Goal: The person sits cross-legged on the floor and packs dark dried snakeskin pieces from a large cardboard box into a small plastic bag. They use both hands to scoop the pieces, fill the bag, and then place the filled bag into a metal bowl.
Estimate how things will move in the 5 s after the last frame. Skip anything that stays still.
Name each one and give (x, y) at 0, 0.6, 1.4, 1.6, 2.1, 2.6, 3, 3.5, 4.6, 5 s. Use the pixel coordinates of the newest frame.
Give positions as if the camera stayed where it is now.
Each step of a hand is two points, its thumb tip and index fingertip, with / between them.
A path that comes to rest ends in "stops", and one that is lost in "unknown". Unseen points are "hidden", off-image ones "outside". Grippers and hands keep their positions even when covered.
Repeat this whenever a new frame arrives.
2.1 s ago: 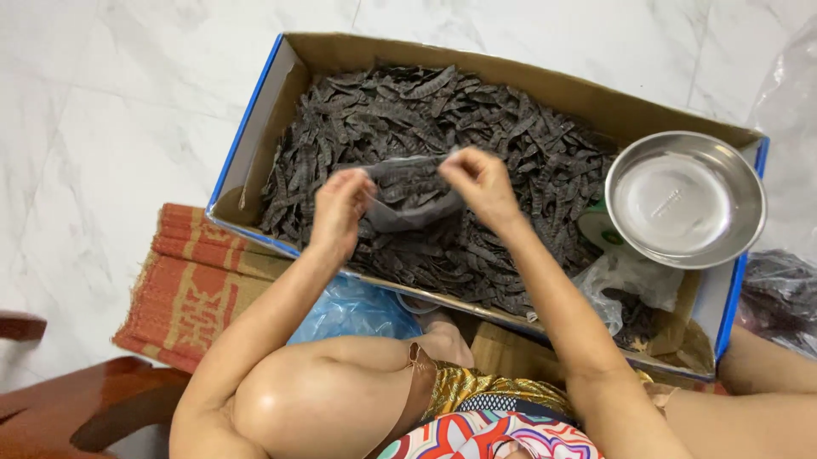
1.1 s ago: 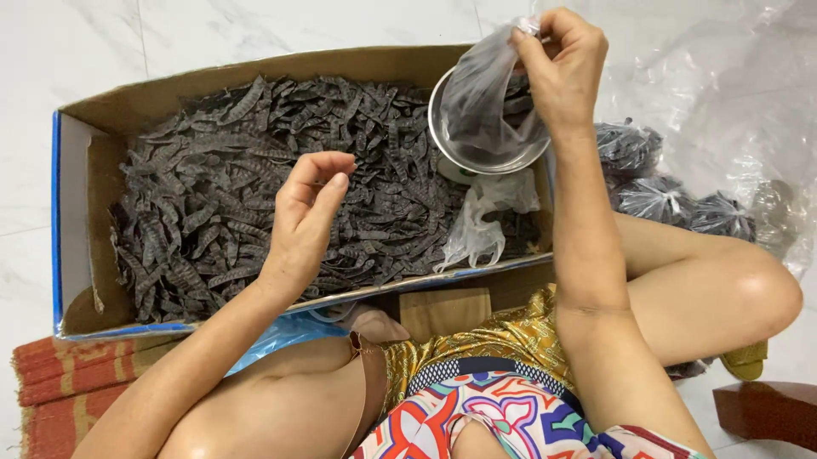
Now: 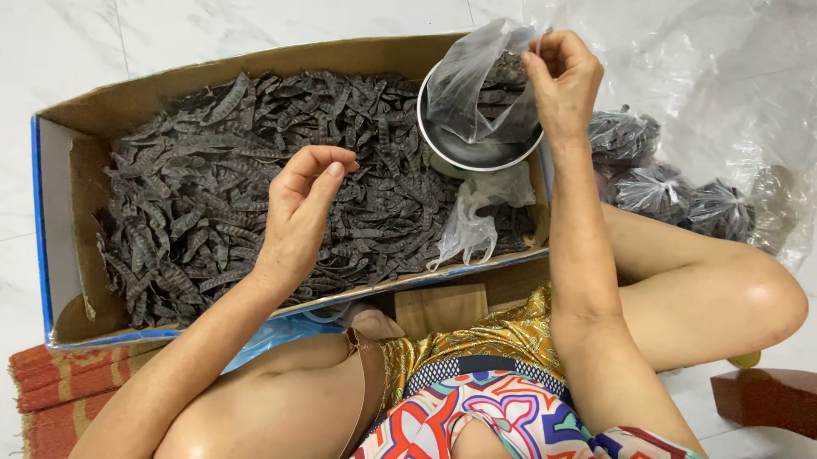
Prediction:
handful of dark dried pieces: hidden hidden (501, 69) (516, 55) (474, 146) hidden hidden hidden hidden hidden
left hand: (339, 168)/(353, 163) (344, 174)/(356, 169) (341, 178)/(354, 176) (341, 176)/(354, 175) (332, 168)/(341, 157) (310, 170)/(312, 152) (307, 174)/(310, 157) (310, 172)/(317, 158) (304, 174)/(306, 156) (302, 176)/(296, 152)
right hand: (528, 52)/(534, 51) (511, 85)/(513, 65) (539, 46)/(524, 44) (576, 34)/(551, 31) (514, 143)/(472, 116) (415, 203)/(380, 170) (496, 107)/(493, 66) (518, 65)/(514, 70) (502, 131)/(493, 89) (542, 89)/(593, 26)

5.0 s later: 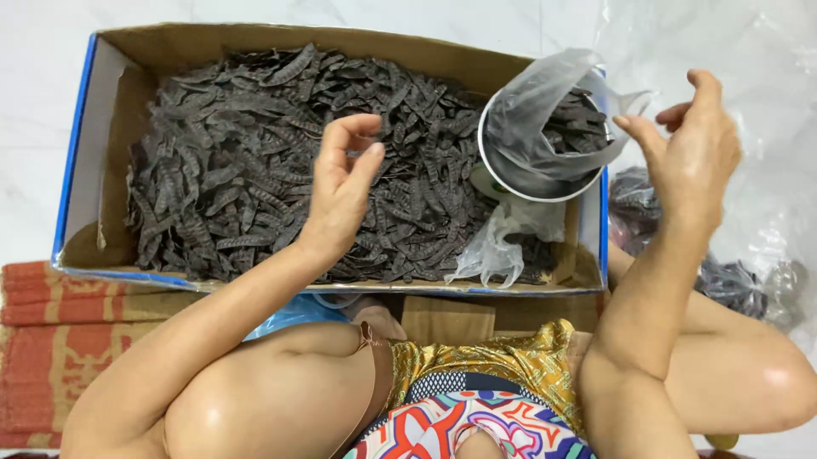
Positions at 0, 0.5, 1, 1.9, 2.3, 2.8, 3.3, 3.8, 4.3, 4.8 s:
small clear plastic bag of dark dried pieces: (551, 125) (551, 125) (542, 121) (312, 241) (311, 252) (319, 247) (322, 265) (315, 233) (316, 229) (311, 224)
left hand: (379, 148)/(378, 124) (372, 164)/(373, 149) (372, 167)/(376, 155) (316, 214)/(322, 191) (294, 236)/(302, 229) (300, 244)/(293, 232) (305, 244)/(297, 235) (299, 221)/(291, 218) (295, 236)/(297, 235) (313, 215)/(317, 219)
right hand: (618, 120)/(687, 71) (639, 96)/(639, 74) (584, 74)/(612, 50) (315, 210)/(301, 178) (310, 251)/(304, 247) (292, 211)/(289, 211) (316, 236)/(312, 237) (318, 235)/(308, 232) (329, 233)/(327, 225) (322, 237)/(319, 231)

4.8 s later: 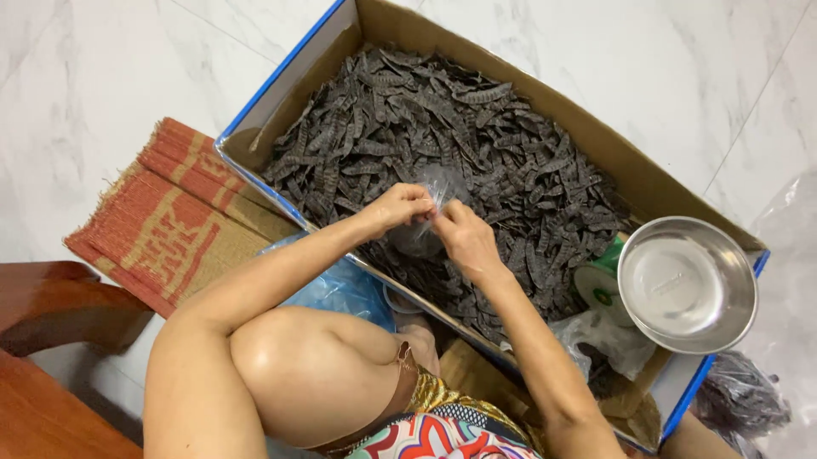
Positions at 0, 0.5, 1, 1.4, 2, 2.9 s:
small clear plastic bag of dark dried pieces: (428, 214) (430, 221) (432, 229) (433, 227) (431, 224) (412, 226)
left hand: (432, 208)/(431, 213) (429, 227)/(433, 220) (427, 229)/(429, 219) (425, 237)/(426, 234) (423, 226)/(420, 221) (407, 216)/(411, 214)
right hand: (438, 230)/(439, 224) (428, 227)/(430, 220) (437, 224)/(439, 220) (437, 226)/(439, 226) (425, 232)/(427, 228) (415, 222)/(410, 218)

